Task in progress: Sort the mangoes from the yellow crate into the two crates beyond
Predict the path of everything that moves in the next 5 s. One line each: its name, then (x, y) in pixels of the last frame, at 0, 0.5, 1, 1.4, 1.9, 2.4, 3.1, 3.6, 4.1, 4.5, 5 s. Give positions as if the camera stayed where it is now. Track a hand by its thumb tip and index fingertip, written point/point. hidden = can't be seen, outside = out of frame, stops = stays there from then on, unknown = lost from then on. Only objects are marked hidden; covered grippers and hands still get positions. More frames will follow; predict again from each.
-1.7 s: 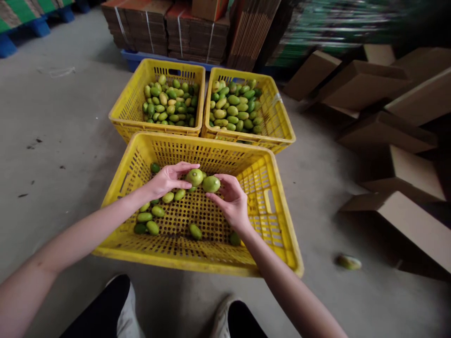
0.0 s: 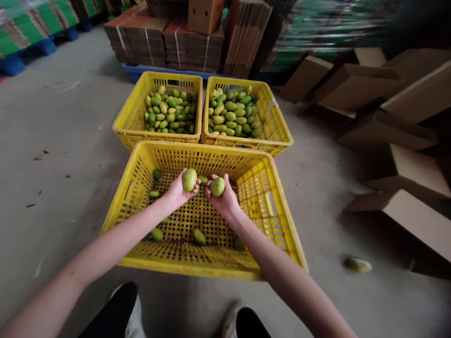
light green mango: (190, 179) (185, 182) (186, 181) (190, 183) (189, 185) (191, 182) (199, 179) stops
light green mango: (218, 187) (213, 191) (214, 190) (212, 190) (211, 192) (206, 189) (214, 182) (213, 181) (212, 181) stops
left hand: (187, 169)/(196, 174) (183, 167)/(191, 175) (188, 167)/(193, 175) (188, 171)/(198, 175) (188, 173)/(197, 181) (189, 175)/(197, 178) (204, 189)/(200, 172) (203, 189)/(201, 171) (203, 189)/(200, 171) (203, 188)/(201, 170) (199, 178)/(198, 169)
right hand: (223, 168)/(214, 176) (215, 174)/(210, 183) (213, 176)/(212, 185) (217, 172)/(207, 181) (212, 178)/(207, 183) (206, 183)/(205, 182) (206, 187)/(218, 176) (210, 188)/(213, 175) (209, 188)/(216, 176) (208, 188)/(216, 177) (209, 187)/(215, 173)

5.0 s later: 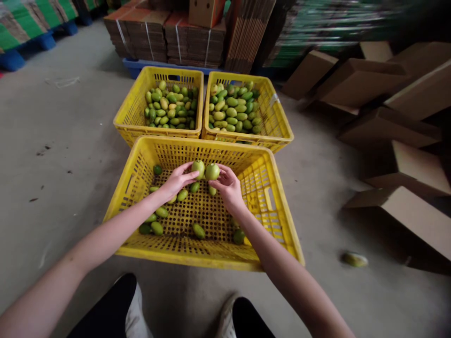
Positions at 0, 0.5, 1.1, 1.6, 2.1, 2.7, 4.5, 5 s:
light green mango: (198, 170) (200, 173) (193, 174) (197, 173) (196, 176) (195, 176) (188, 172) (196, 187)
light green mango: (212, 172) (213, 176) (215, 180) (229, 178) (223, 182) (216, 177) hidden hidden
left hand: (199, 172)/(199, 163) (205, 175)/(204, 172) (191, 167)/(202, 166) (195, 160)/(199, 152) (191, 164)/(195, 160) (188, 160)/(189, 165) (192, 164)/(190, 164) (202, 194)/(202, 192)
right hand: (209, 181)/(215, 167) (211, 176)/(209, 174) (218, 171)/(212, 170) (236, 162)/(232, 160) (227, 170)/(224, 167) (223, 166)/(217, 162) unknown

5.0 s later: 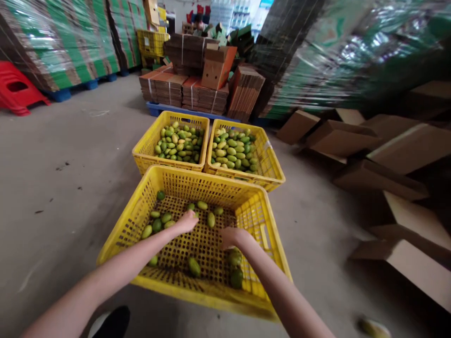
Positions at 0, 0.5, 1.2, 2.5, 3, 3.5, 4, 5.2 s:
dark green mango: (190, 207) (190, 207) (190, 207) hidden (197, 202) (197, 203) (191, 187) (199, 203)
yellow-green mango: (181, 224) (181, 224) (181, 224) (181, 224) (181, 224) (181, 224) (181, 224) (210, 206)
right hand: (218, 245)/(213, 234) (212, 243)/(212, 233) (219, 237)/(220, 224) (231, 288)/(214, 288) unknown

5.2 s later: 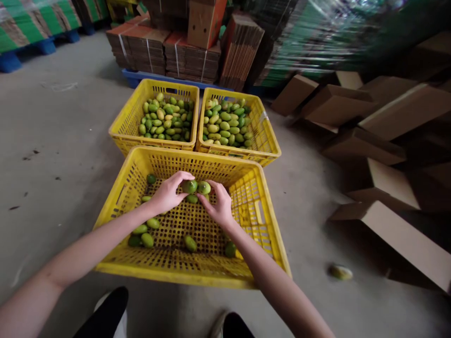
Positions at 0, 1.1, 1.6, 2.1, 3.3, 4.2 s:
left hand: (187, 190)/(193, 180) (195, 196)/(197, 188) (194, 190)/(199, 179) (190, 196)/(193, 177) (191, 184)/(191, 175) (193, 186)/(194, 179)
right hand: (198, 193)/(203, 182) (212, 184)/(206, 201) (208, 184)/(202, 196) (196, 194)/(202, 185) (211, 182)/(206, 180) (208, 186)/(206, 181)

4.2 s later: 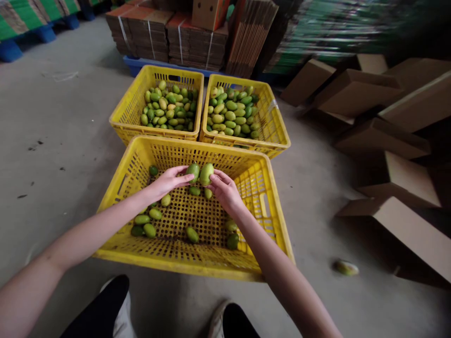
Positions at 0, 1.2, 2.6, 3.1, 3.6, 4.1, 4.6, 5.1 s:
dark green mango: (192, 174) (194, 175) (194, 177) (194, 176) (184, 182) (181, 179) stops
yellow-green mango: (206, 174) (207, 176) (207, 178) (207, 180) (212, 186) (214, 188) (212, 191) (210, 191)
left hand: (196, 177)/(197, 170) (195, 177)/(196, 175) (197, 187)/(196, 170) (192, 171)/(195, 172) (188, 166)/(191, 178) (187, 165)/(187, 175) (184, 167)/(187, 172) (179, 168)/(186, 172)
right hand: (211, 176)/(209, 172) (212, 175)/(210, 175) (201, 185)/(205, 173) (211, 174)/(210, 172) (213, 170)/(207, 181) (213, 173)/(212, 180) (212, 171)/(208, 179) (209, 174)/(206, 179)

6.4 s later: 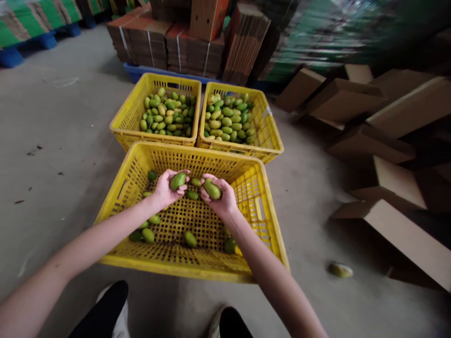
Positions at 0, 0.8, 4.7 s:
dark green mango: (178, 180) (187, 174) hidden
yellow-green mango: (212, 190) (216, 180) hidden
left hand: (178, 172)/(187, 171) (187, 164)/(189, 152) unknown
right hand: (214, 181)/(207, 175) (219, 169)/(219, 159) (228, 220)/(222, 215)

